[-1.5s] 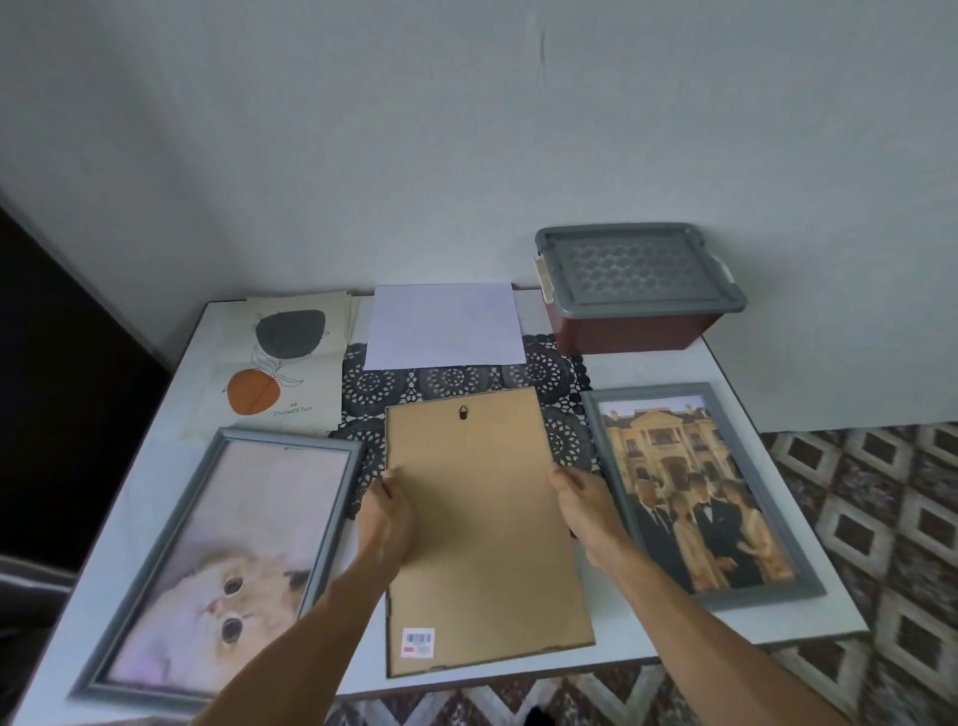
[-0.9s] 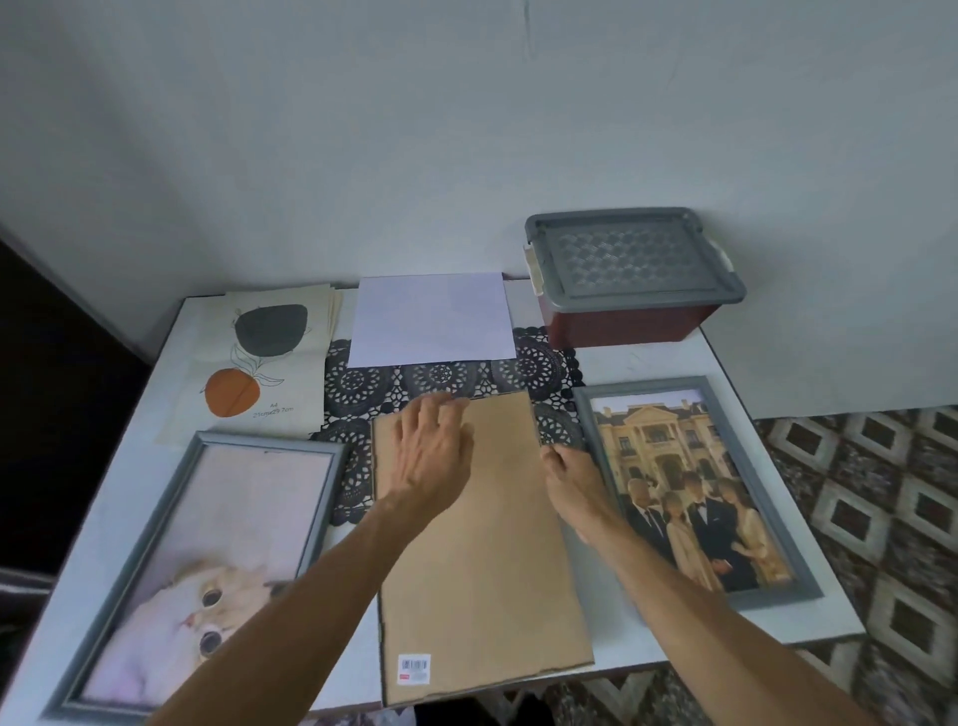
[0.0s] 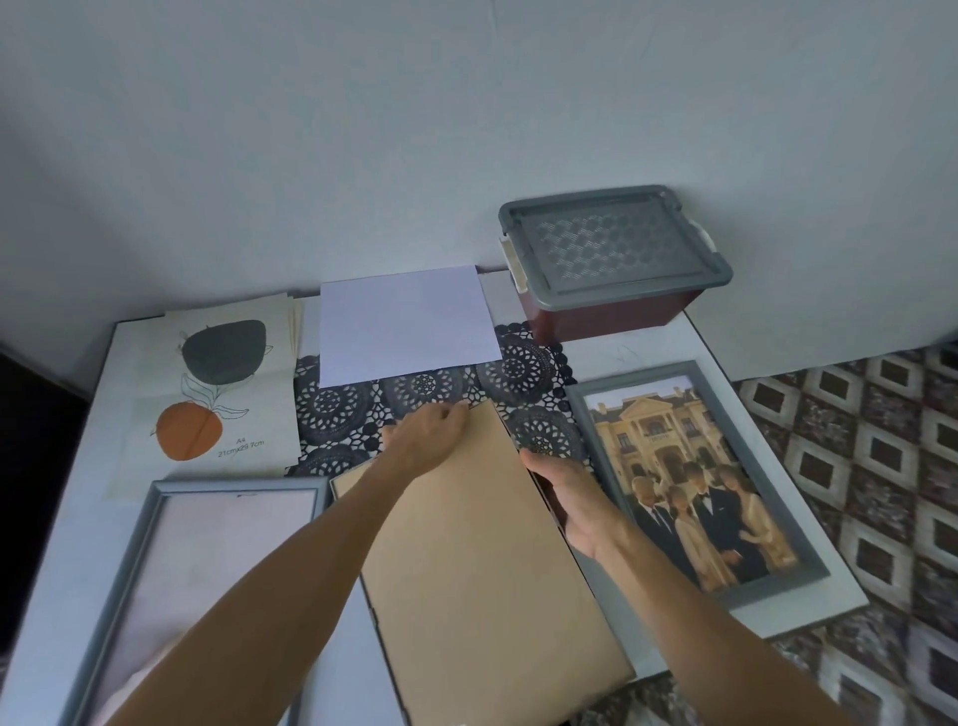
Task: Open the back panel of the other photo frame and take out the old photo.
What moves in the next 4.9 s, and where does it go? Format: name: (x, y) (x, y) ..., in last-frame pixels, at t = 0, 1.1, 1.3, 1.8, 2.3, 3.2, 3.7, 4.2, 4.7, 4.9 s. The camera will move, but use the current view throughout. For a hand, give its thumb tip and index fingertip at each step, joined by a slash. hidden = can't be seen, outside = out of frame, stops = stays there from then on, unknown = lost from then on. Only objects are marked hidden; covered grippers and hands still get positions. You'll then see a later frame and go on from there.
brown frame back panel: (476, 576) (480, 564) (487, 558) (490, 562) (488, 561) (494, 546) (473, 557) (474, 558) stops
gray photo frame: (476, 579) (480, 567) (487, 561) (490, 565) (488, 564) (495, 549) (473, 560) (475, 561) stops
left hand: (457, 397)/(455, 426) (481, 390)/(472, 410) (439, 391)/(432, 411) (427, 420)/(421, 459) (427, 415)/(429, 452) (403, 403)/(425, 427) (409, 389)/(412, 424) (415, 392)/(413, 433) (415, 394)/(420, 430) (409, 390)/(430, 426)
right hand: (518, 454)/(500, 459) (514, 417)/(500, 424) (530, 417)/(516, 419) (510, 396)/(512, 385) (506, 402)/(509, 387) (448, 400)/(472, 420) (444, 407)/(471, 392) (445, 408)/(466, 397) (444, 414)/(456, 417) (448, 411)/(467, 398)

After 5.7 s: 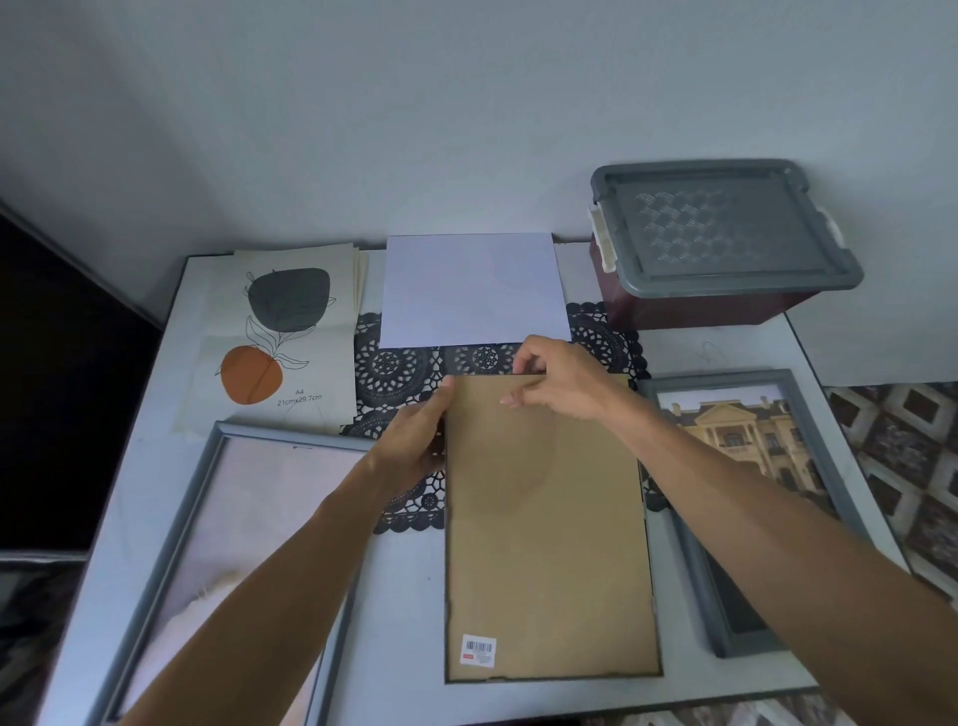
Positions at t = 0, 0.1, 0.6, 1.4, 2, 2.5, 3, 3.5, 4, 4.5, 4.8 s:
brown frame back panel: (546, 521) (548, 521) (546, 537) (531, 512) (532, 510) (537, 503) (529, 497) (528, 507) (533, 509) (536, 510) (533, 490)
gray photo frame: (546, 524) (548, 524) (546, 539) (531, 513) (532, 510) (534, 506) (528, 497) (528, 507) (531, 509) (533, 508) (533, 516)
left hand: (459, 377)/(477, 410) (457, 389)/(470, 420) (451, 393)/(482, 420) (427, 408)/(456, 413) (428, 428)/(454, 437) (434, 410)/(465, 415) (428, 407)/(435, 412) (439, 399)/(428, 406) (438, 405)/(438, 410) (451, 384)/(445, 369) (446, 364)/(437, 366)
right hand: (498, 404)/(515, 374) (500, 403)/(517, 375) (502, 396)/(518, 385) (549, 391)/(568, 362) (593, 395)/(586, 404) (601, 389)/(595, 391) (609, 398)/(601, 395) (602, 405)/(588, 408) (611, 403)/(600, 427) (609, 405)/(600, 402) (612, 407)/(596, 418)

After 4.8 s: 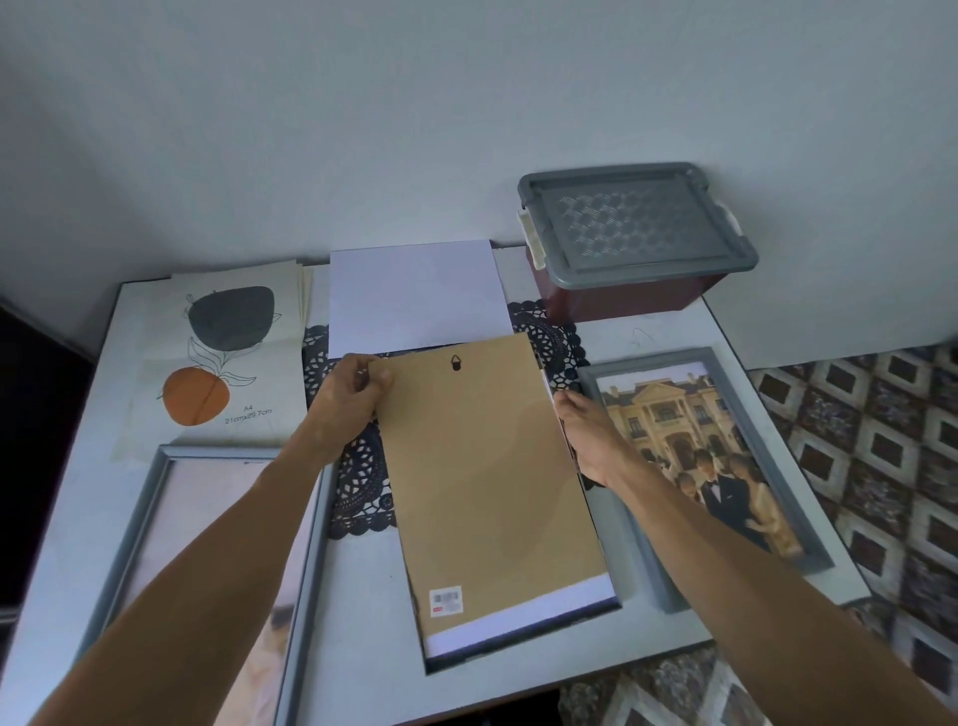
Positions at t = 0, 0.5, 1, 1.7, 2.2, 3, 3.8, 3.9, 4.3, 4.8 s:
brown frame back panel: (485, 476) (476, 451) (459, 425) (423, 391) (448, 421) (273, 577) (260, 570) stops
gray photo frame: (491, 506) (494, 512) (494, 521) (476, 528) (481, 501) stops
old photo with a pale lavender-white back: (516, 617) (516, 617) (516, 617) (516, 617) (516, 617) (516, 617) (516, 617) (516, 617) (465, 588) (473, 562)
left hand: (392, 365)/(385, 368) (384, 367)/(381, 371) (374, 365)/(368, 362) (319, 339)/(316, 334) (337, 362)/(339, 352) (127, 582)/(139, 555) (197, 551)/(181, 518) (256, 545)/(262, 518) (413, 539)/(409, 505) (416, 559)/(409, 529)
right hand: (555, 394)/(542, 406) (559, 391)/(542, 397) (554, 399)/(547, 427) (543, 391)/(541, 436) (532, 406)/(534, 406) (350, 583)/(349, 572) (364, 579)/(364, 567) (406, 563)/(403, 552) (504, 535)/(531, 486) (517, 544)/(553, 501)

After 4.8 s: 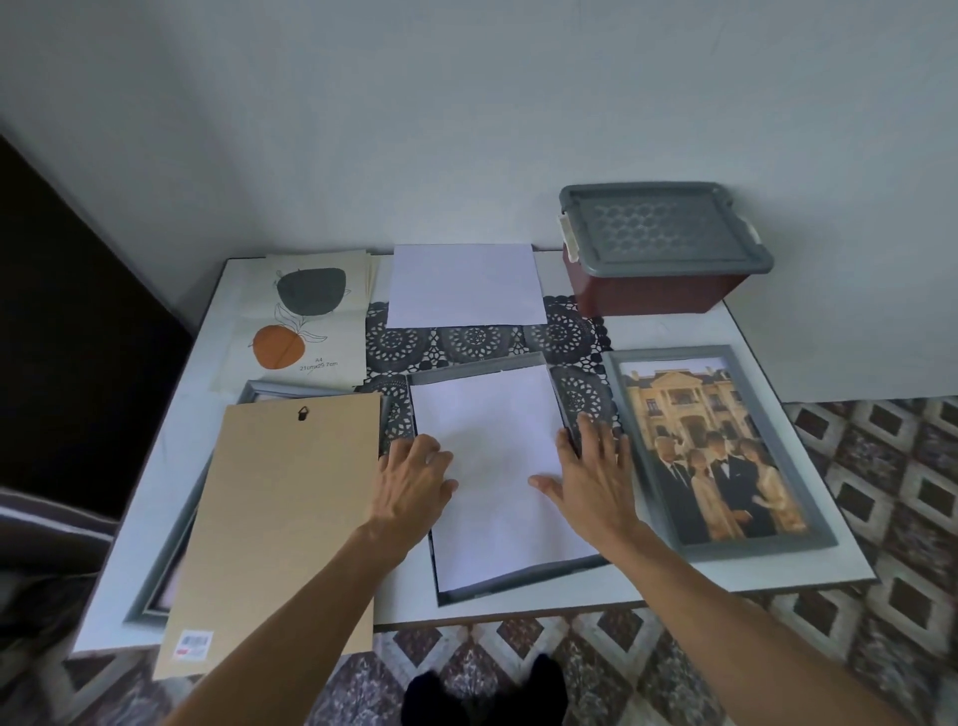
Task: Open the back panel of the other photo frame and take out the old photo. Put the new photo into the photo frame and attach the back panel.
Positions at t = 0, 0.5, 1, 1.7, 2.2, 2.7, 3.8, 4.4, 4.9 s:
old photo with a pale lavender-white back: (498, 472) (500, 467) (515, 357) (450, 286) (463, 280) (465, 286) stops
art print with gray and orange shapes: (296, 319) (296, 319) (296, 319) (296, 319) (296, 319) (296, 319) (296, 319) (295, 312) (305, 300)
left hand: (447, 492)/(443, 467) (447, 486)/(443, 460) (402, 371)/(436, 391) (396, 310)/(386, 306) (407, 282)/(391, 267) (409, 294)/(385, 270) (307, 355)/(310, 347) (309, 341)/(315, 347) (313, 317)/(319, 334)
right hand: (536, 490)/(571, 461) (536, 437)/(551, 448) (561, 358)/(556, 355) (521, 302)/(526, 302) (511, 313)/(520, 302) (511, 323)/(529, 307) (328, 353)/(346, 362) (333, 329)/(347, 331) (342, 308)/(344, 311)

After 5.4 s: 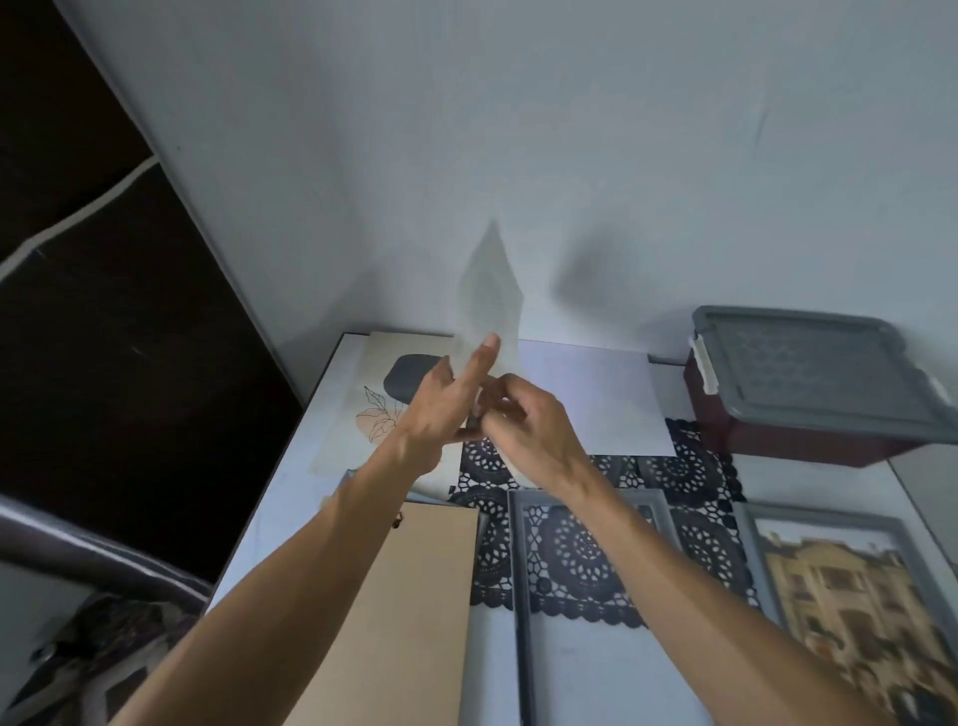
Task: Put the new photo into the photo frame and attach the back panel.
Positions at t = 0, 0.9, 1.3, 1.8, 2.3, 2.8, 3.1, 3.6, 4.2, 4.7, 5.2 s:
art print with gray and orange shapes: (488, 322) (622, 640) (616, 642) (618, 635) (612, 622) (615, 622) (615, 619) (620, 614) (626, 619) stops
left hand: (499, 338)/(501, 375) (563, 646)/(529, 598) (562, 654)/(535, 613) (564, 651)/(538, 603) (541, 633)/(531, 595) (564, 640)/(542, 595) (564, 649)/(534, 595) (569, 656)/(540, 588) (541, 649)/(529, 613) (362, 632)/(354, 602) (281, 646)/(278, 634)
right hand: (478, 406)/(473, 410) (696, 646)/(690, 598) (698, 646)/(686, 634) (705, 639)/(688, 600) (712, 633)/(690, 600) (682, 646)/(687, 591) (683, 641)/(687, 590) (718, 651)/(695, 593) (691, 621)/(679, 600) (495, 650)/(483, 644) (454, 673)/(461, 637)

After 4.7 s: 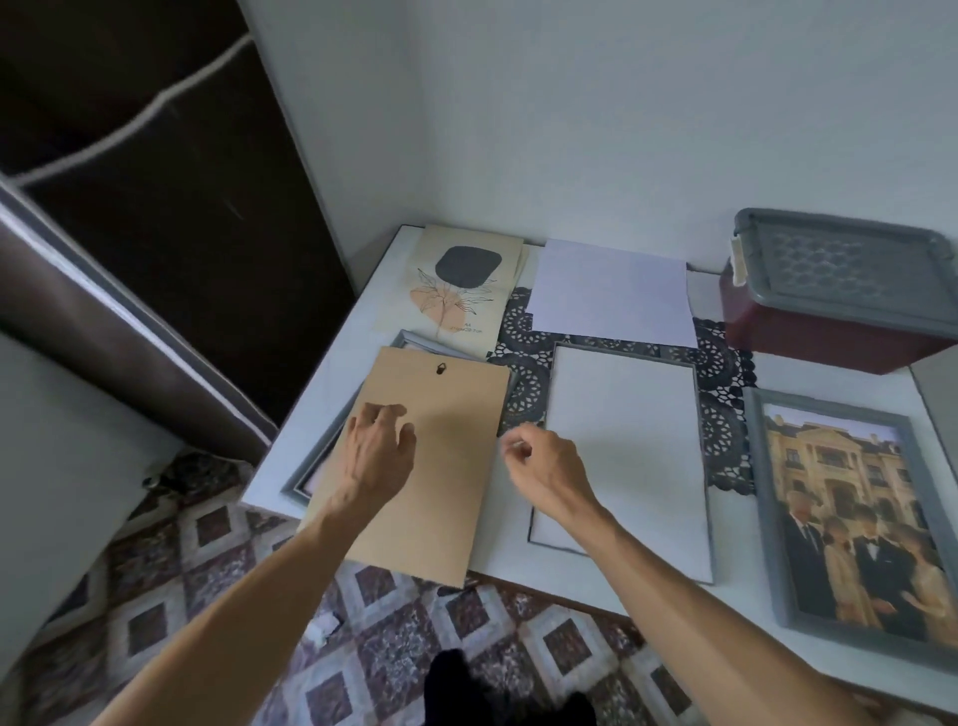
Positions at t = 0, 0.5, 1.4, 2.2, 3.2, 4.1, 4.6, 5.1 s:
brown frame back panel: (415, 458) (409, 455) (596, 456) (631, 453) (634, 459) (620, 472) (608, 463) (613, 461)
left hand: (407, 425)/(401, 409) (345, 430)/(342, 428) (517, 410)/(523, 388) (553, 416)/(556, 397) (576, 394)/(562, 412) (564, 379)/(557, 399) (552, 372)/(543, 399) (570, 374)/(553, 405)
right hand: (510, 446)/(501, 445) (476, 467)/(484, 448) (674, 451)/(686, 432) (705, 450)/(714, 431) (723, 414)/(712, 439) (710, 370)/(705, 397) (685, 429)/(678, 425) (689, 418)/(683, 420)

